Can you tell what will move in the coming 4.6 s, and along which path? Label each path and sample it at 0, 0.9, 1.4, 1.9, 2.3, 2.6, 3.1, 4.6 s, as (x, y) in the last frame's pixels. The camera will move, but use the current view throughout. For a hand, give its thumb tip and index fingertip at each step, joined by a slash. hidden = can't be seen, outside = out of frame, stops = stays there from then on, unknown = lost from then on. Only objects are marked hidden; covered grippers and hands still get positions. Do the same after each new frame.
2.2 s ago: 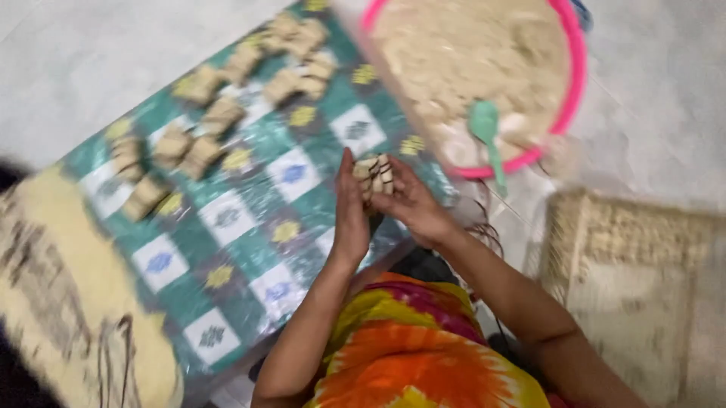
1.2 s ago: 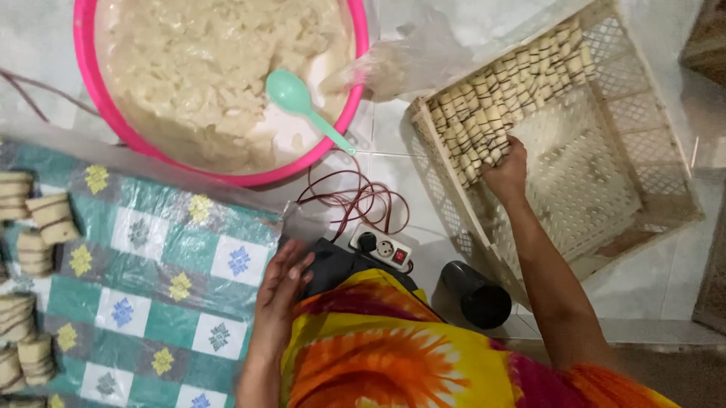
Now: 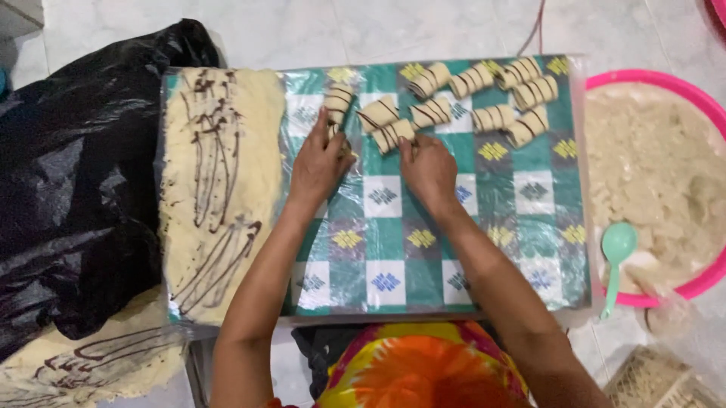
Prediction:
striped crepe roll: (336, 136) (418, 169) (475, 192) hidden hidden hidden hidden hidden
striped crepe roll: (338, 102) (333, 87) (450, 186) hidden hidden hidden hidden hidden
striped crepe roll: (392, 136) (420, 150) (503, 200) (630, 297) outside outside hidden hidden
striped crepe roll: (431, 111) (431, 111) (431, 111) (431, 111) (431, 111) (431, 111) (431, 111) (505, 188)
left hand: (351, 156)/(342, 133) (342, 96)/(327, 69) (466, 190)/(449, 155) (616, 301)/(605, 258) (548, 300)/(538, 278) (550, 302)/(541, 284) (543, 313)/(537, 298) (427, 111)/(441, 75)
right hand: (401, 141)/(410, 145) (431, 146)/(429, 150) (485, 206)/(506, 177) (546, 281)/(562, 253) outside outside outside (512, 185)/(504, 175)

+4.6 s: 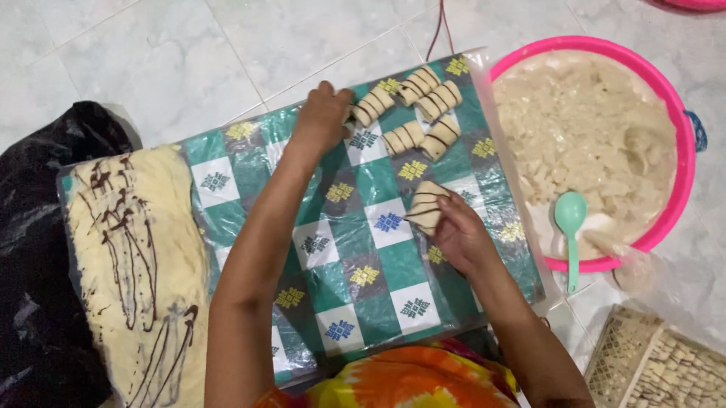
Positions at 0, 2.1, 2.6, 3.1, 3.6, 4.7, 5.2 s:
striped crepe roll: (428, 207) (673, 380) outside hidden hidden hidden hidden
striped crepe roll: (344, 113) (661, 355) hidden hidden hidden hidden hidden
striped crepe roll: (372, 105) (372, 105) (372, 105) (372, 105) (372, 105) (367, 92) (500, 194)
striped crepe roll: (404, 137) (404, 137) (404, 137) (404, 137) (398, 123) hidden (518, 199)
striped crepe roll: (439, 137) (439, 137) (439, 137) (439, 137) (439, 137) (452, 165) (536, 206)
left hand: (346, 135)/(350, 96) (536, 276)/(537, 251) (489, 269)/(484, 232) (490, 272)/(483, 236) (404, 150)/(405, 120) (376, 107)/(368, 78) (521, 203)/(498, 164)
right hand: (439, 197)/(432, 187) (646, 371)/(636, 359) (669, 403)/outside (673, 407)/outside (552, 222)/(553, 202) (462, 157)/(452, 146) (537, 222)/(554, 197)

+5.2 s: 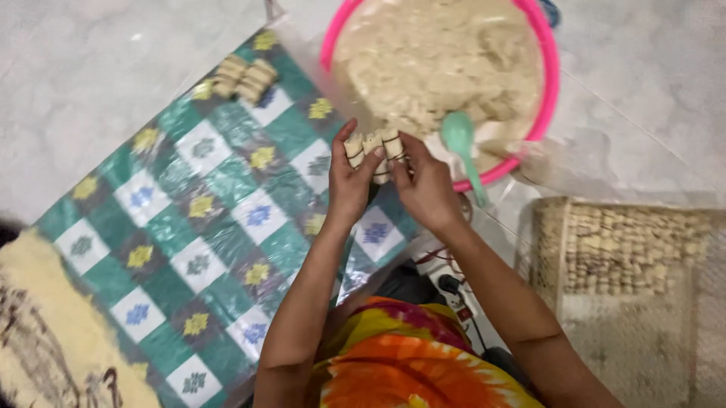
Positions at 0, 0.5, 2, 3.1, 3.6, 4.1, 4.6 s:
striped crepe roll: (355, 150) (421, 155) hidden hidden hidden hidden hidden
striped crepe roll: (372, 147) (445, 157) hidden hidden hidden hidden hidden
striped crepe roll: (391, 147) (458, 159) (689, 286) hidden hidden hidden hidden
striped crepe roll: (228, 76) (228, 76) (228, 76) hidden (218, 71) (259, 138) (451, 192)
striped crepe roll: (255, 80) (255, 80) (255, 80) (255, 80) (256, 73) (281, 112) (460, 191)
left hand: (379, 150)/(349, 122) (455, 161)/(431, 127) (407, 202)/(389, 167) (270, 89)/(260, 50) (229, 84)/(219, 61) (235, 116)/(239, 105) (429, 185)/(437, 166)
right hand: (395, 161)/(404, 132) (453, 171)/(462, 144) (679, 284)/(705, 293) (635, 206)/(639, 195) (279, 77)/(294, 62) (284, 103)/(291, 87) (436, 206)/(448, 172)

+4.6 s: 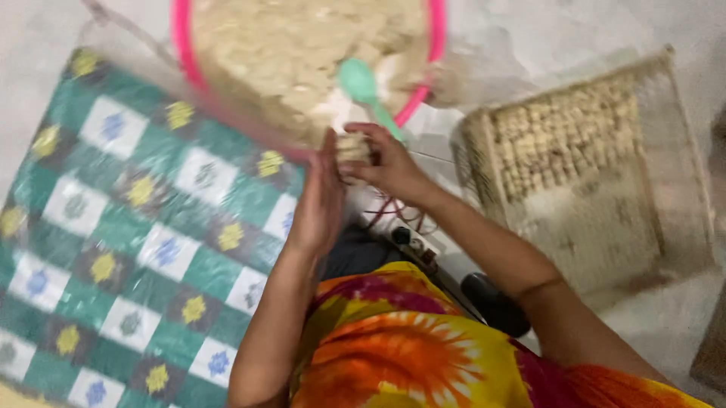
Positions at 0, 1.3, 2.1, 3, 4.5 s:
striped crepe roll: (349, 152) (537, 192) hidden hidden hidden
striped crepe roll: (355, 147) (539, 193) hidden hidden hidden
left hand: (315, 155)/(329, 128) (324, 182)/(307, 161) (322, 182)/(307, 163) (320, 179)/(308, 162) (16, 403)/outside
right hand: (351, 169)/(351, 129) (514, 202)/(523, 189) (551, 176)/(559, 180) (584, 166)/(584, 164) (2, 403)/(6, 389)

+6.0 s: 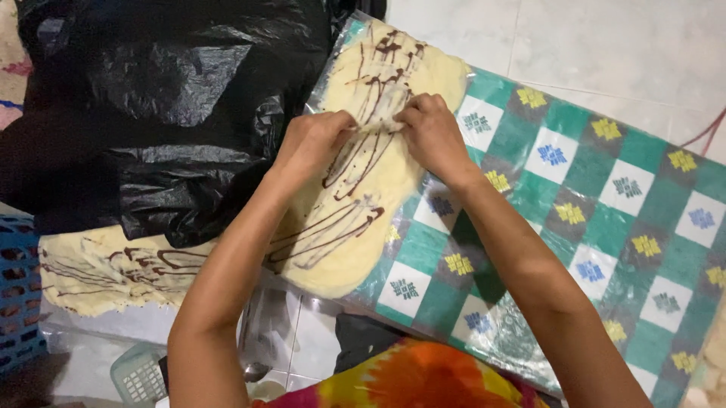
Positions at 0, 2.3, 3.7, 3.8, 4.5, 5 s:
thin chocolate-striped crepe: (369, 156) (675, 323) stops
thin chocolate-striped crepe: hidden (365, 143) (354, 163) (354, 165) (554, 337) (711, 283)
left hand: (352, 137)/(352, 129) (449, 141)/(448, 171) (360, 127)/(356, 107) (357, 131)/(355, 119) (529, 280)/(496, 289) (660, 311)/(651, 306)
right hand: (400, 130)/(394, 116) (707, 335)/(725, 306) (368, 134)/(372, 126) (374, 140)/(375, 124) (577, 309)/(571, 299) (714, 322)/(707, 319)

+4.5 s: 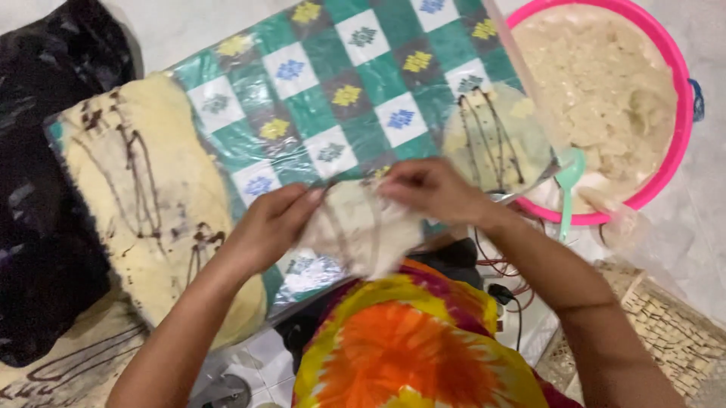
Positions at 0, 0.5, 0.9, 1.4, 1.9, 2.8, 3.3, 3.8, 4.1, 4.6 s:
thin chocolate-striped crepe: (361, 227) (491, 96) (485, 131) stops
thin chocolate-striped crepe: (134, 181) (134, 181) (134, 181) (134, 181) (136, 193) (335, 241) (463, 202) (516, 75) (493, 122) (487, 147)
left hand: (319, 195)/(317, 217) (476, 142)/(467, 144) (362, 197)/(357, 195) (135, 147)/(132, 141) (150, 155)/(140, 148) (328, 206)/(322, 225) (441, 171)/(431, 192) (507, 51)/(490, 78) (514, 79)/(500, 108) (495, 112)/(478, 138)
right hand: (382, 190)/(377, 185) (521, 123)/(520, 124) (466, 137)/(445, 136) (145, 131)/(153, 126) (143, 148)/(145, 135) (359, 219)/(361, 213) (481, 164)/(477, 171) (521, 79)/(522, 69) (516, 108)/(497, 107) (518, 113)/(509, 137)

